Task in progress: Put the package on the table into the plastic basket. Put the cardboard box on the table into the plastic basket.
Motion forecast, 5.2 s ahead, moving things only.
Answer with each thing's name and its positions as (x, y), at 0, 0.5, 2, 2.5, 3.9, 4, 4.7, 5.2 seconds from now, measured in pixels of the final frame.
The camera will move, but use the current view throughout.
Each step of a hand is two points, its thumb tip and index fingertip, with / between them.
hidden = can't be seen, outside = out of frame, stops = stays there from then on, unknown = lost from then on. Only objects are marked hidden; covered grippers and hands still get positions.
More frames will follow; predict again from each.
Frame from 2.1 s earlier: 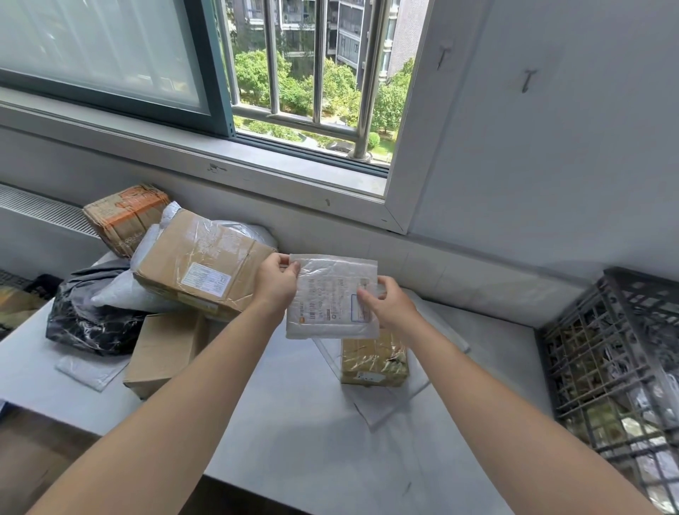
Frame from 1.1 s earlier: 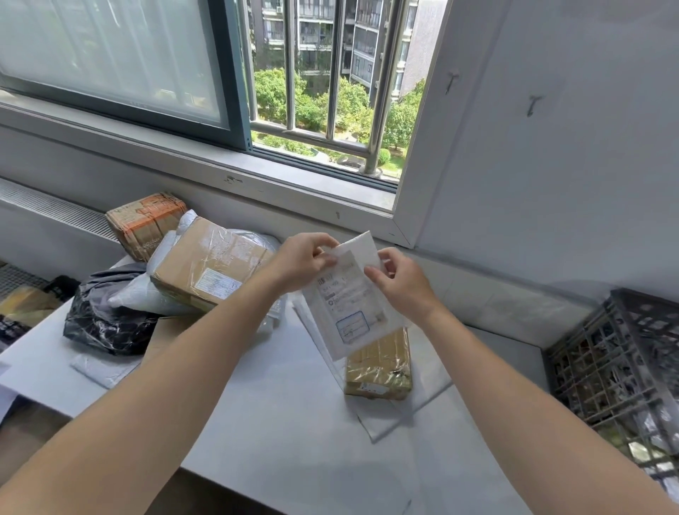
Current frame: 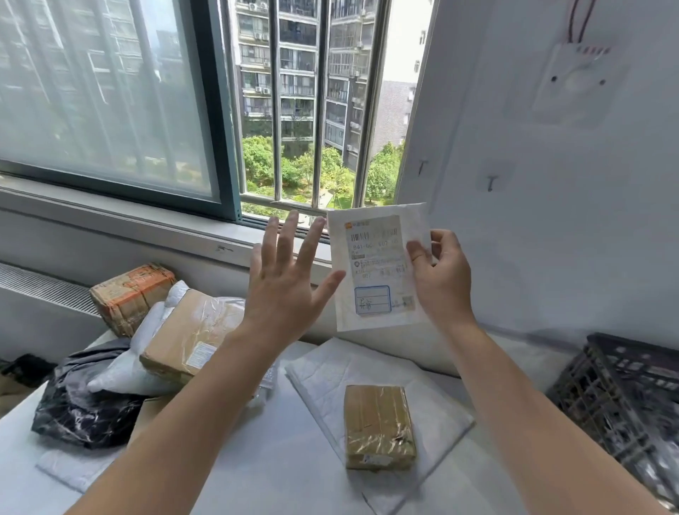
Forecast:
small white mailer with label: (379, 267) (456, 324) outside outside outside outside outside hidden
left hand: (340, 272)/(315, 218) (414, 314)/(401, 251) outside outside outside outside outside outside
right hand: (414, 238)/(419, 241) (500, 299)/(507, 302) outside outside outside outside outside outside

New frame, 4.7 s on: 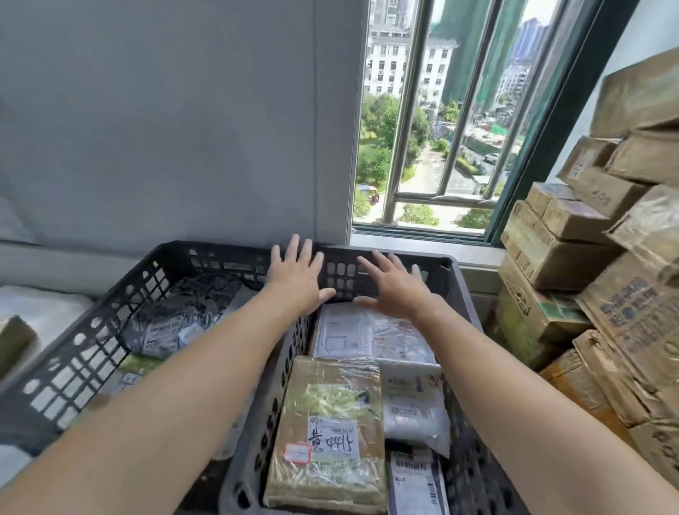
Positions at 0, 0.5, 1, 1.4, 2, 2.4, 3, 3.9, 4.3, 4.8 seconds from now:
small taped brown cardboard box: (13, 342) (13, 342) (13, 342) (13, 342) (13, 342) (13, 342) (3, 341) outside outside outside
left hand: (333, 286)/(317, 247) (77, 300)/(48, 243) outside outside outside outside outside outside outside outside
right hand: (353, 298)/(360, 253) (114, 311)/(129, 241) outside outside outside outside outside outside outside outside

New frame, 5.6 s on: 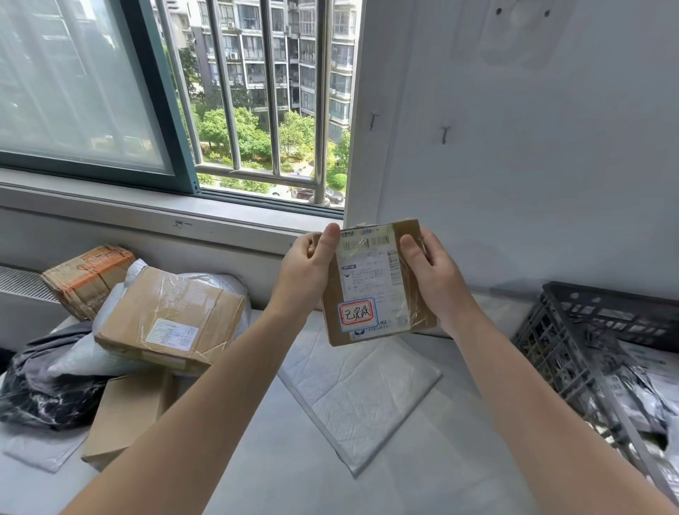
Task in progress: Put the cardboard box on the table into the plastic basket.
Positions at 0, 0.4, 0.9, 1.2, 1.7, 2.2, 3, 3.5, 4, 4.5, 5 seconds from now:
small taped brown cardboard box: (377, 281) (378, 277) (376, 275) (371, 273) (351, 271) (385, 287) outside outside outside outside outside
left hand: (334, 225)/(336, 244) (334, 216)/(335, 235) (328, 215)/(330, 237) (322, 212)/(325, 236) (298, 209)/(307, 235) (344, 223)/(347, 254) outside outside outside outside outside
right hand: (405, 236)/(397, 233) (411, 228)/(401, 224) (405, 226)/(395, 226) (398, 224)/(388, 224) (373, 220)/(366, 221) (382, 273)/(406, 254) outside outside outside outside outside

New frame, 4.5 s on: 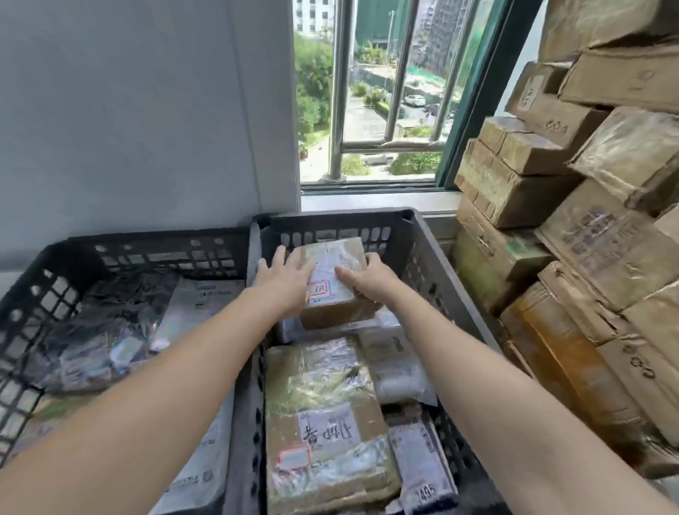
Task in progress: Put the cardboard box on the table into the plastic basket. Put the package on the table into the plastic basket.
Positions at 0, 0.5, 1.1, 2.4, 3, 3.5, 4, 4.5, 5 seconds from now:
small taped brown cardboard box: (336, 281) (321, 296) (313, 296) (288, 326) (288, 326) hidden hidden hidden hidden
left hand: (306, 291)/(309, 255) (317, 323)/(303, 282) (302, 323)/(299, 273) (135, 354)/(96, 260) outside outside outside outside outside
right hand: (335, 265)/(363, 257) (326, 312)/(337, 265) (316, 310)/(326, 267) (171, 334)/(196, 244) outside outside outside outside outside

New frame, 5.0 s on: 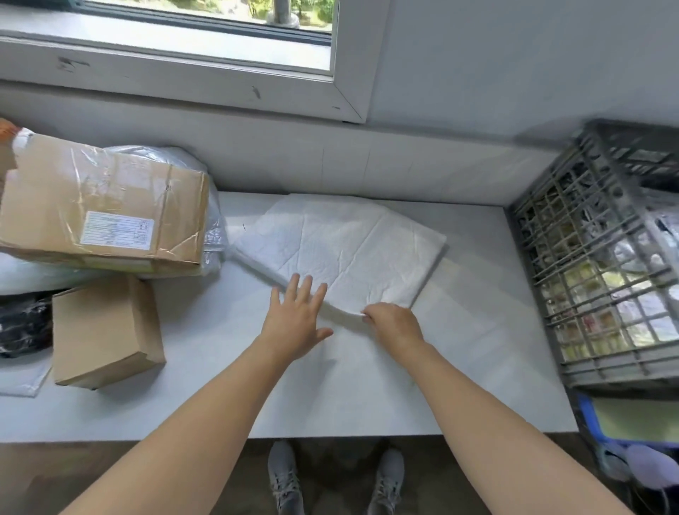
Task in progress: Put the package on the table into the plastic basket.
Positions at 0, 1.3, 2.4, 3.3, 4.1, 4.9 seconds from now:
large white padded mailer: (339, 252) (366, 225) outside outside outside outside
left hand: (332, 326)/(322, 278) (322, 107)/(314, 135) (300, 55)/outside outside outside (300, 106)/outside
right hand: (370, 314)/(367, 316) (488, 80)/(501, 64) outside/(546, 6) outside (512, 28)/outside (482, 84)/outside

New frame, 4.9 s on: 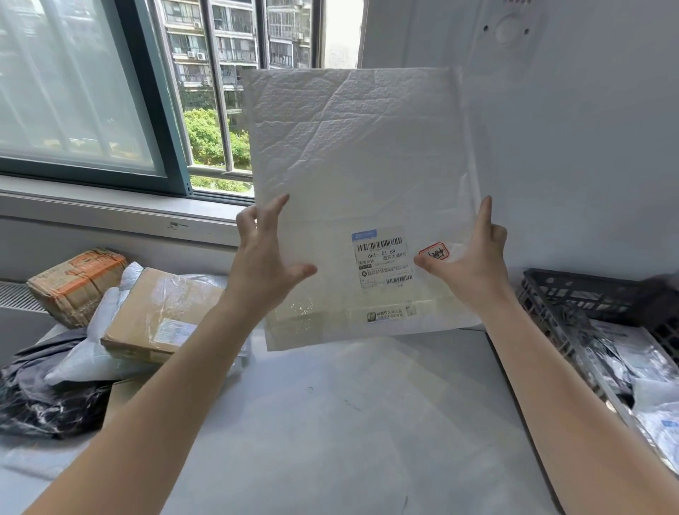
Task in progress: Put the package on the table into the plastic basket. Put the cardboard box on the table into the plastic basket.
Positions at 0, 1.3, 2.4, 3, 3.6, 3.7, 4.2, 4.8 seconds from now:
large white padded mailer: (366, 207) outside outside outside outside stops
left hand: (315, 268)/(285, 195) outside/(663, 348) (638, 407)/(604, 347) (604, 357)/(570, 323) (626, 444)/(611, 371) (628, 444)/(612, 371) outside/(646, 354) (568, 480)/(506, 409)
right hand: (413, 258)/(489, 196) outside (647, 395)/(630, 348) (613, 357)/(603, 332) (657, 435)/(635, 371) (658, 433)/(640, 372) outside (583, 467)/(549, 377)

